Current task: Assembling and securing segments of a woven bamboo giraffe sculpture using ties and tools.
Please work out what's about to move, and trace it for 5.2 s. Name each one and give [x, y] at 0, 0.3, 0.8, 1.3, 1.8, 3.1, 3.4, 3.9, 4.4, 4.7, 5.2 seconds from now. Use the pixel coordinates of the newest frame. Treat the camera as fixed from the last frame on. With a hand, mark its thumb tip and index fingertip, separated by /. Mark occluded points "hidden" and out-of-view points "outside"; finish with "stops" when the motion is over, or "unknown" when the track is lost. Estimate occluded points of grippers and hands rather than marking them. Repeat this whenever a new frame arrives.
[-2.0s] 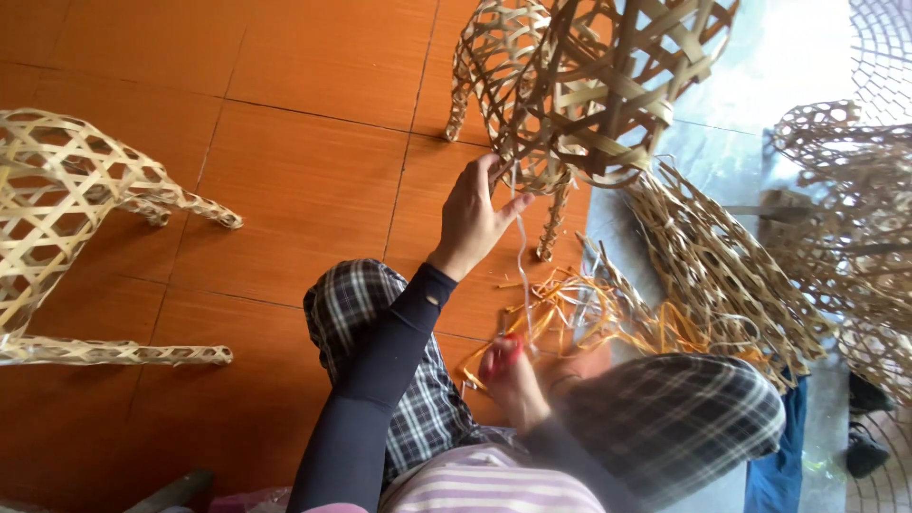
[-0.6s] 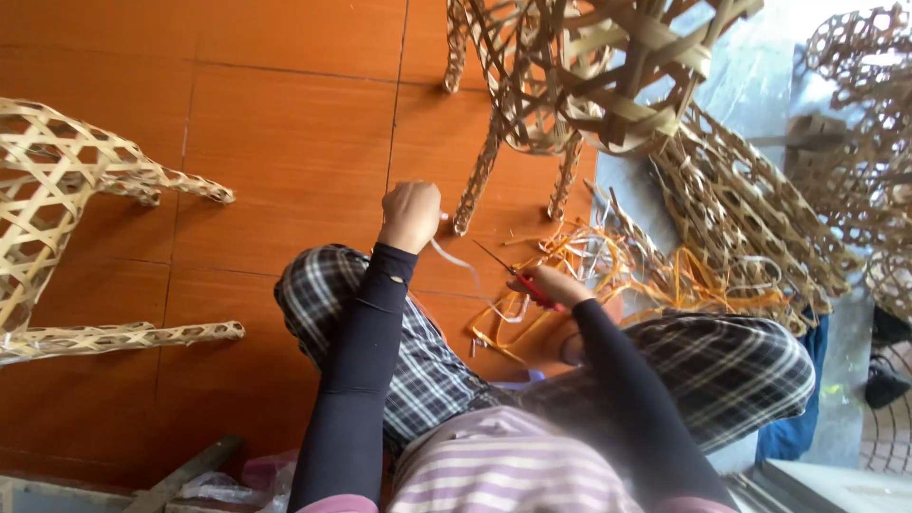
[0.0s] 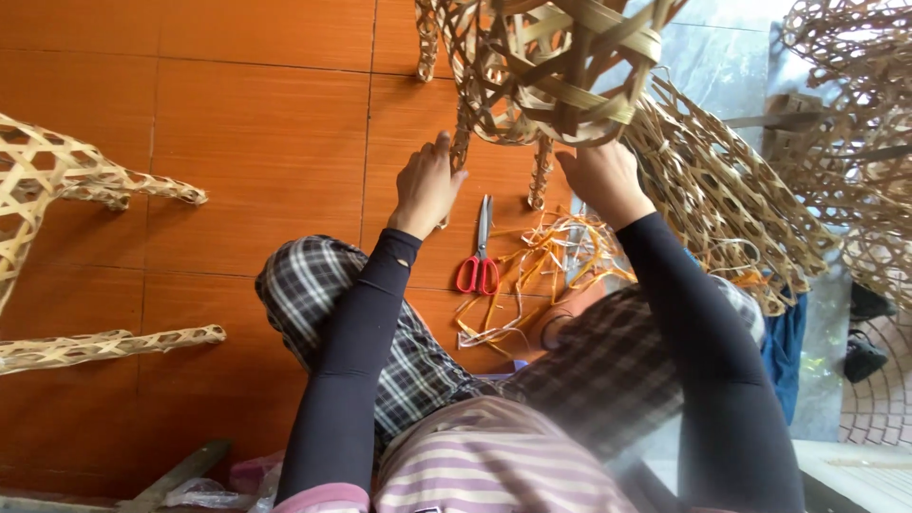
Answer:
woven bamboo giraffe: [520, 68] [519, 73] [515, 83] [484, 33] [354, 114] [392, 180] [408, 178] [399, 122] [511, 67] [513, 81] [523, 80]
left hand: [464, 173]/[442, 134] [459, 157]/[451, 122] [468, 157]/[455, 116] [518, 37]/[501, 15] [449, 232]/[493, 167] [461, 183]/[470, 175] [446, 101]/[434, 29] [457, 222]/[459, 211] [431, 148]/[421, 145] [432, 155]/[422, 151] [379, 101]/[399, 117]
right hand: [557, 156]/[572, 148] [532, 156]/[537, 138] [546, 194]/[561, 189] [487, 254]/[485, 225] [538, 260]/[519, 204] [548, 296]/[575, 251] [539, 278]/[516, 222] [542, 273]/[517, 210] [547, 153]/[553, 148] [540, 155]/[548, 150] [575, 141]/[587, 129]

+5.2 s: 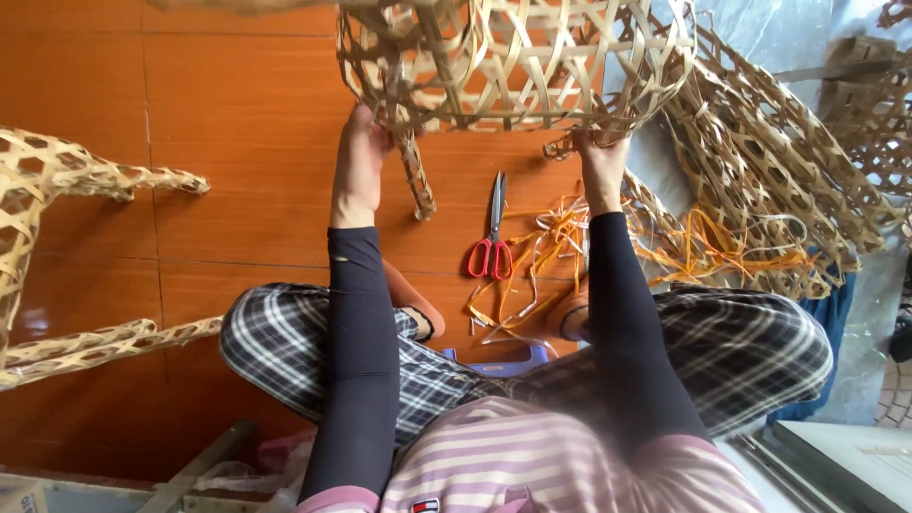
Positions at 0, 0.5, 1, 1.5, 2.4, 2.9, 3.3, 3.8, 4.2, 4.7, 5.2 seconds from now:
woven bamboo giraffe: [513, 64] [502, 58] [494, 60] [491, 70] [397, 18] [557, 85] [531, 108] [529, 113] [514, 112] [502, 111] [507, 111]
left hand: [349, 105]/[375, 118] [355, 100]/[388, 104] [368, 102]/[391, 109] [360, 112]/[378, 96] [379, 122]/[402, 112] [450, 198]/[434, 159] [465, 178]/[450, 143] [456, 188]/[442, 151] [447, 176]/[437, 134] [433, 178]/[421, 143] [436, 171]/[437, 132]
right hand: [577, 127]/[591, 111] [580, 134]/[587, 122] [559, 127]/[576, 111] [537, 149]/[549, 145] [485, 176]/[500, 131] [562, 165]/[568, 126] [541, 169]/[533, 140] [540, 182]/[533, 168] [540, 161]/[538, 151] [545, 187]/[566, 163] [546, 177]/[543, 168]

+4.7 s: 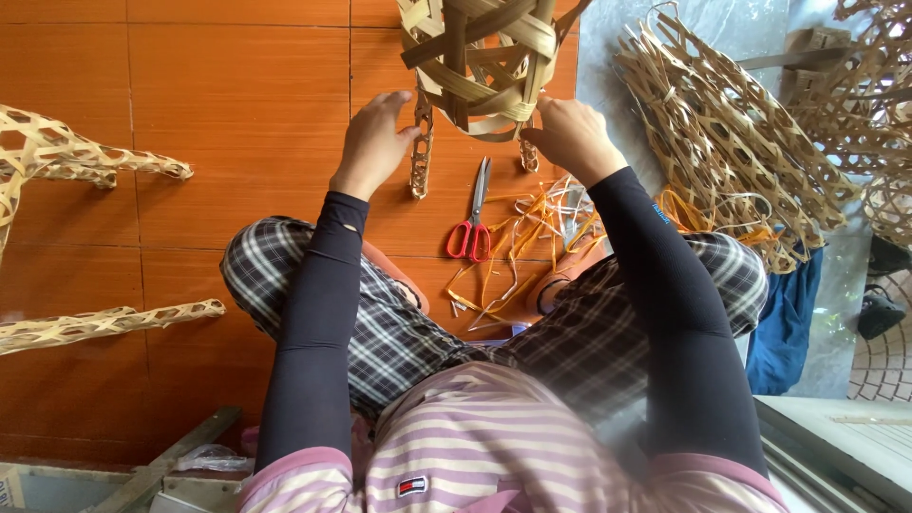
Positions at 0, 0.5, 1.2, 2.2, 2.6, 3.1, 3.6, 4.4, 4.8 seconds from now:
woven bamboo giraffe: [482, 60] [478, 59] [478, 72] [478, 72] [404, 43] [359, 19] [348, 19] [371, 46] [461, 48]
left hand: [417, 127]/[406, 92] [420, 120]/[421, 79] [420, 114]/[428, 83] [417, 110]/[426, 86] [458, 127]/[447, 96] [428, 100]/[422, 82] [460, 98]/[438, 68] [454, 95]/[444, 82] [434, 98]/[436, 69]
right hand: [525, 136]/[544, 114] [525, 124]/[522, 115] [516, 120]/[503, 115] [522, 113]/[510, 106] [524, 98]/[533, 36] [465, 136]/[473, 129] [465, 135]/[472, 123] [459, 134]/[470, 119] [511, 97]/[541, 31]

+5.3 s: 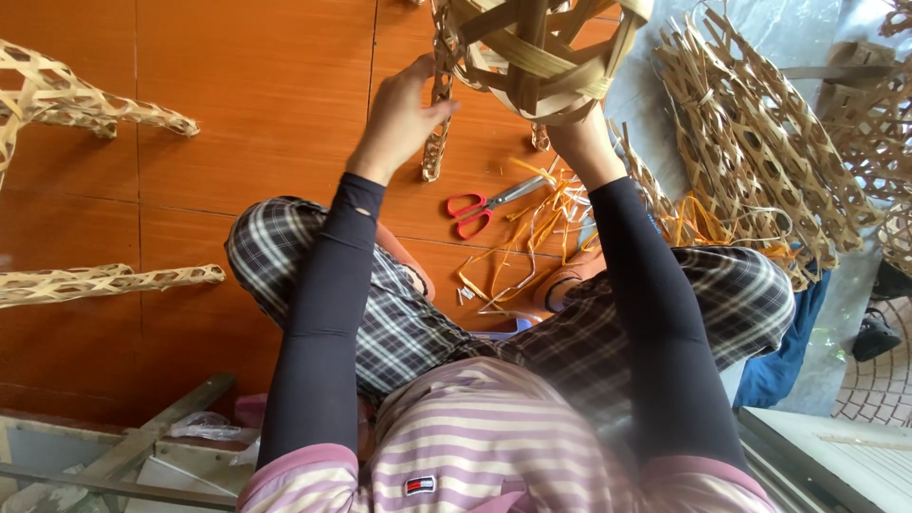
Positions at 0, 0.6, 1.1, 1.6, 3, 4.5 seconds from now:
woven bamboo giraffe: [527, 50] [516, 51] [509, 71] stops
white plastic tie strip: hidden hidden hidden hidden [515, 290] [503, 204]
bunch of orange and white ties: [549, 217] [549, 217] [549, 217] [549, 217] [588, 221] [465, 273]
left hand: [457, 98]/[448, 59] [456, 93]/[448, 69] [413, 127]/[391, 96] [424, 185]/[423, 167] [457, 200]/[460, 170] [510, 216]/[517, 192]
right hand: [545, 102]/[535, 96] [540, 102]/[533, 96] [472, 282]/[471, 269] [445, 240]/[448, 241] [491, 261]/[496, 259] [503, 231]/[505, 224]

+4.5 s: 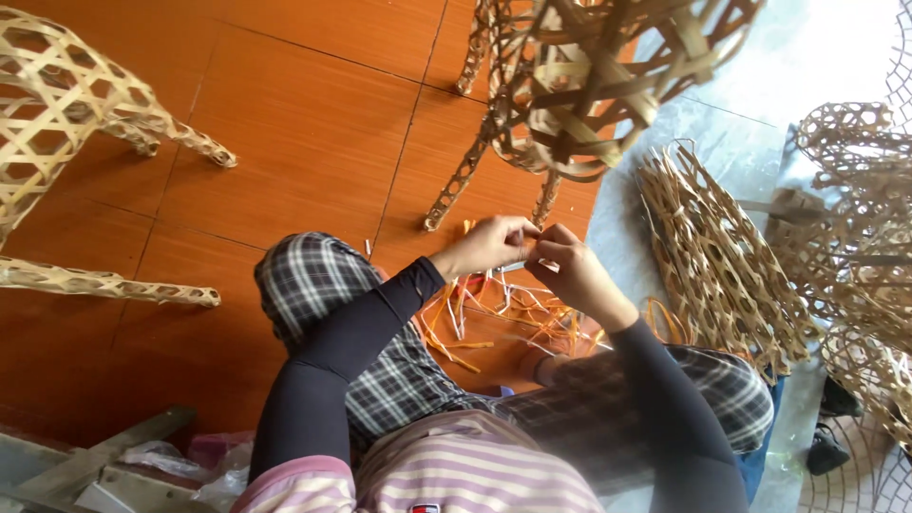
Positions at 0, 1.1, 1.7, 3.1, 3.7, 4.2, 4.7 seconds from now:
woven bamboo giraffe: [563, 83] [556, 89] [556, 90] [570, 107] [563, 123] [567, 131] [566, 131]
white plastic tie strip: [530, 245] [507, 186] [533, 184] [524, 195] [515, 204] [516, 207] [518, 215]
left hand: [535, 256]/[541, 237] [493, 155]/[480, 120] [530, 170]/[529, 152] [513, 171]/[533, 171] [480, 136]/[517, 174] [479, 139]/[529, 180] [495, 167]/[516, 165]
right hand: [530, 268]/[532, 261] [515, 203]/[517, 198] [533, 192]/[539, 200] [537, 187]/[515, 202] [526, 192]/[508, 214] [529, 194]/[510, 215] [528, 200]/[525, 185]

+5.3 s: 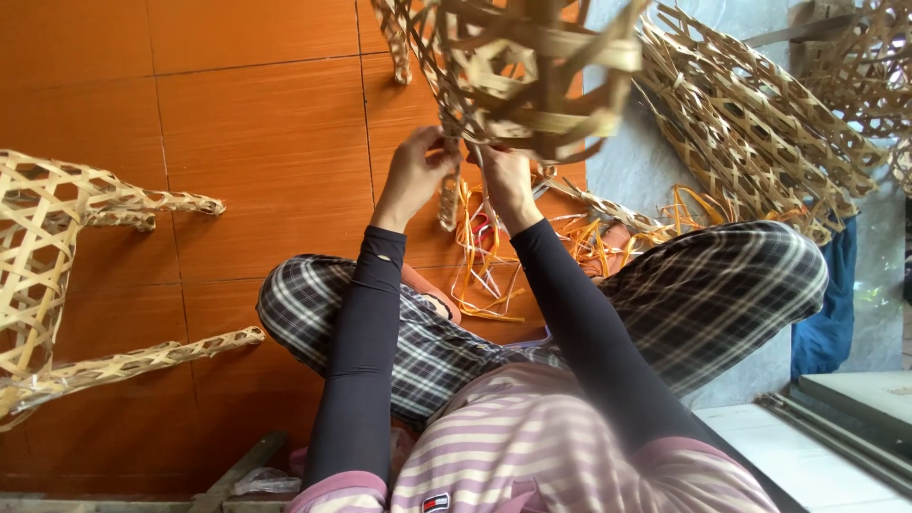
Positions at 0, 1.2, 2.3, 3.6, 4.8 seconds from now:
woven bamboo giraffe: [492, 68] [467, 64] [426, 77] [475, 60] [486, 35]
white plastic tie strip: [479, 160] [442, 177] [443, 211] [440, 179] [445, 150]
left hand: [461, 159]/[460, 146] [422, 143]/[418, 120] [413, 147]/[412, 144] [420, 142]/[416, 137] [446, 135]/[455, 134]
right hand: [477, 139]/[470, 131] [462, 146]/[460, 132] [467, 141]/[459, 133] [445, 146]/[438, 140] [457, 153]/[450, 136]

